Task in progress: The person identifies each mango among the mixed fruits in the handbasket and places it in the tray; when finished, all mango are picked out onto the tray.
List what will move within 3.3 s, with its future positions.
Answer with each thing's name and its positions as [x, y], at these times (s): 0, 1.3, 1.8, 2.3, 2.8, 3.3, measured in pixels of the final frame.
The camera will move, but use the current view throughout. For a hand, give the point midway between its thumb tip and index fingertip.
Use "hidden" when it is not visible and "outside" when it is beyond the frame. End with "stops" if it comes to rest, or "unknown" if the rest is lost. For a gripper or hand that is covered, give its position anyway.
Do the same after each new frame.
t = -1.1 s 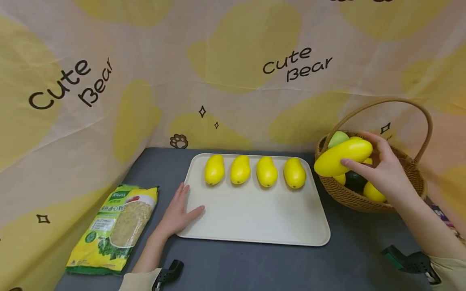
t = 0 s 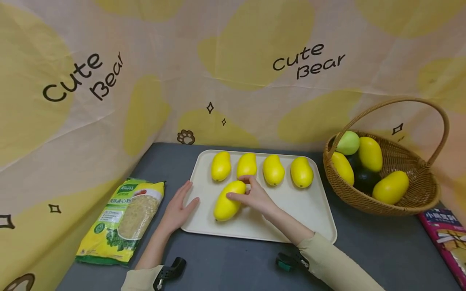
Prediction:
large yellow mango: [229, 201] [209, 212] stops
right hand: [231, 187] [208, 196] [208, 196] [215, 192] [244, 195] [295, 191]

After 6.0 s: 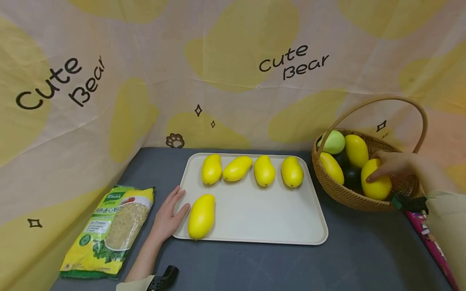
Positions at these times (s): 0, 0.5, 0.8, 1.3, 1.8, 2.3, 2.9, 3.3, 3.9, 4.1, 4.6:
large yellow mango: hidden [363, 157] [350, 155] [293, 183] [253, 205] [238, 214] [234, 217] stops

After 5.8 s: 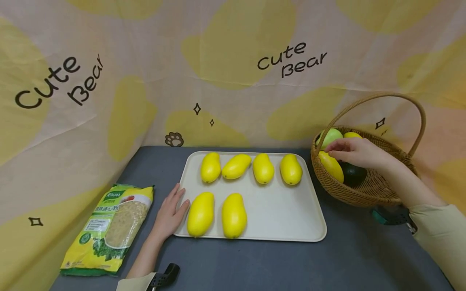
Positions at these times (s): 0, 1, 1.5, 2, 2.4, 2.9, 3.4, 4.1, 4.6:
large yellow mango: [331, 167] [343, 178] [341, 172] [348, 159] [349, 156] [329, 162] [295, 183] [274, 206] [270, 211]
right hand: [325, 153] [323, 170] [329, 163] [348, 146] [357, 140] [341, 147] [302, 166] [278, 189] [273, 192]

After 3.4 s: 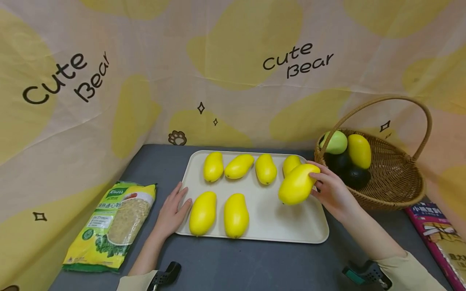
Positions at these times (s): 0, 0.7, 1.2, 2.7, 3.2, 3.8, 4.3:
large yellow mango: [299, 184] [277, 206] [273, 211] [272, 217] stops
right hand: [306, 167] [281, 190] [276, 192] [273, 198] [273, 200] [283, 193] [320, 167]

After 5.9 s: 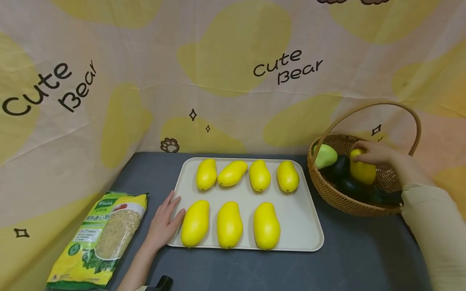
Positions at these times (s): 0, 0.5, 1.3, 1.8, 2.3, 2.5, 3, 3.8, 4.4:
large yellow mango: [363, 167] [370, 172] [354, 158] [315, 202] [301, 218] [299, 220] [297, 224] stops
right hand: [351, 155] [360, 163] [364, 149] [321, 190] [301, 200] [299, 201] [295, 203] stops

